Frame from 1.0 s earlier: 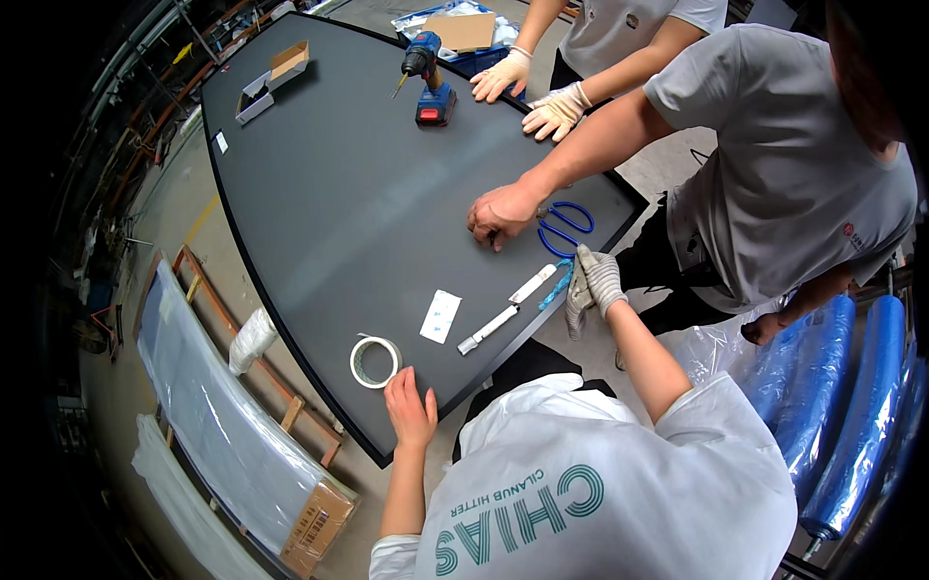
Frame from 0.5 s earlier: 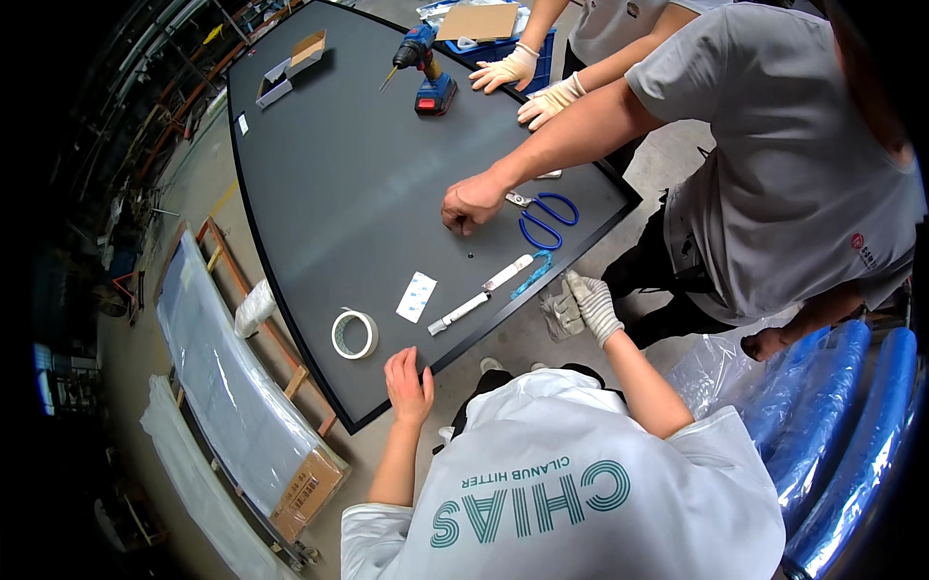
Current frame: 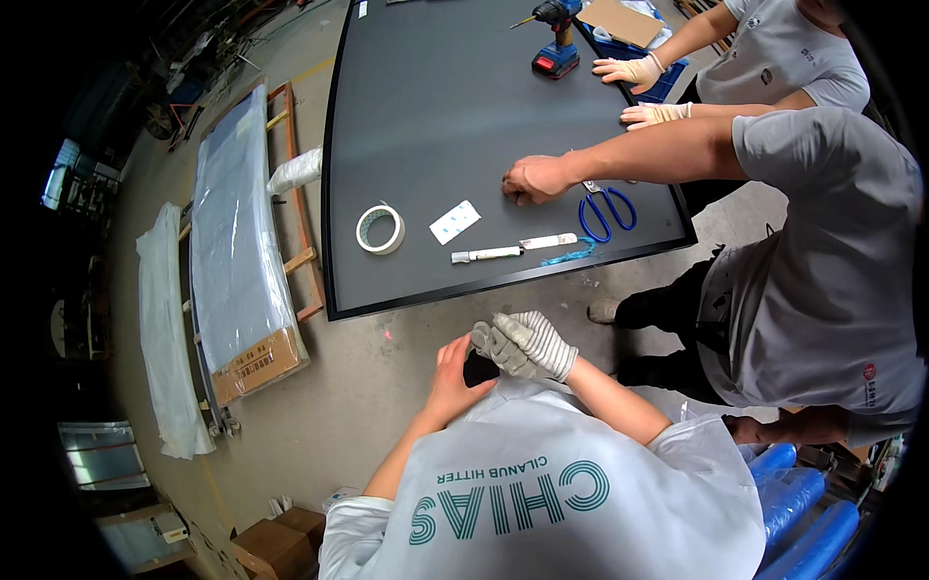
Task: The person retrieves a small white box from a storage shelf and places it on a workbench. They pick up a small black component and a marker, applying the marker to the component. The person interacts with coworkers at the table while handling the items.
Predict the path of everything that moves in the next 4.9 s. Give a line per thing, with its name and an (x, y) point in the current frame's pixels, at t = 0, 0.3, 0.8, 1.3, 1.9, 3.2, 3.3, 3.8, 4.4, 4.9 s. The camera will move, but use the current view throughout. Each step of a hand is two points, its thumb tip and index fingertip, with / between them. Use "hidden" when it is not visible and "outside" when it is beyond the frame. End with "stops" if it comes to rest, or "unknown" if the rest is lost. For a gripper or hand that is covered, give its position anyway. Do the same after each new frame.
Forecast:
grey work glove: (501, 351) (458, 378) (344, 388) (205, 322) (293, 299) (286, 199) (286, 192) (287, 131) (251, 166) (271, 92)
left hand: (490, 381)/(475, 339) (447, 387)/(451, 367) (319, 412)/(320, 402) (176, 339)/(174, 334) (275, 291)/(278, 288) (282, 189)/(285, 190) (283, 181)/(285, 183) (284, 125)/(288, 123) (251, 160)/(250, 166) (266, 94)/(266, 96)
right hand: (500, 315)/(496, 345) (453, 333)/(451, 363) (354, 309)/(363, 307) (347, 301)/(362, 296) (340, 301)/(359, 300) (338, 123)/(355, 113) (342, 123)/(354, 117) (361, 111)/(362, 119) (303, 24)/(306, 24) (320, 33)/(325, 35)

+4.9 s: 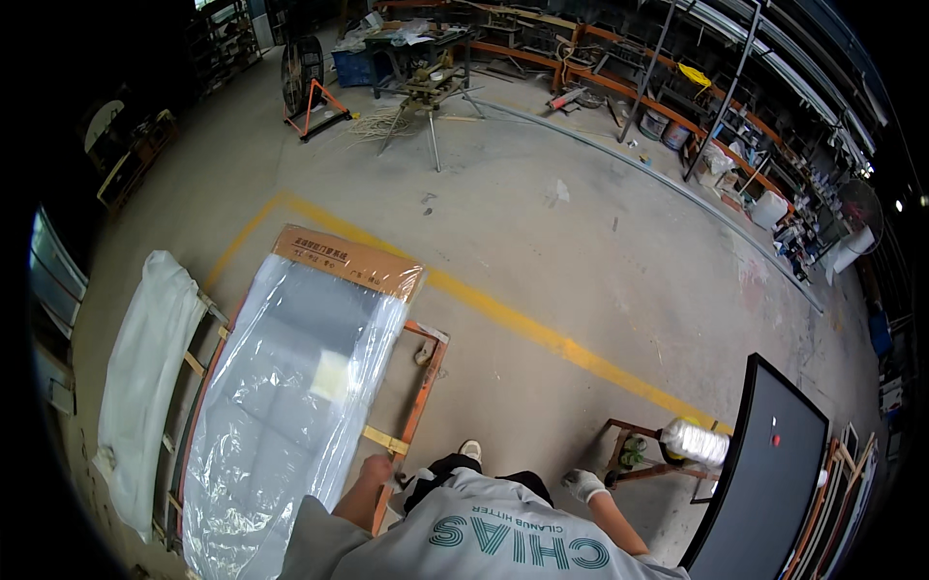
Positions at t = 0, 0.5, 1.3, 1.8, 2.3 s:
grey work glove: (402, 477) (440, 298) (364, 184) (333, 119) (285, 104)
left hand: (391, 468)/(390, 469) (420, 301)/(422, 301) (370, 185)/(370, 186) (329, 117)/(329, 120) (283, 100)/(283, 102)
right hand: (561, 483)/(563, 480) (591, 377)/(591, 383) (421, 148)/(421, 151) (332, 122)/(332, 124) (284, 106)/(284, 108)

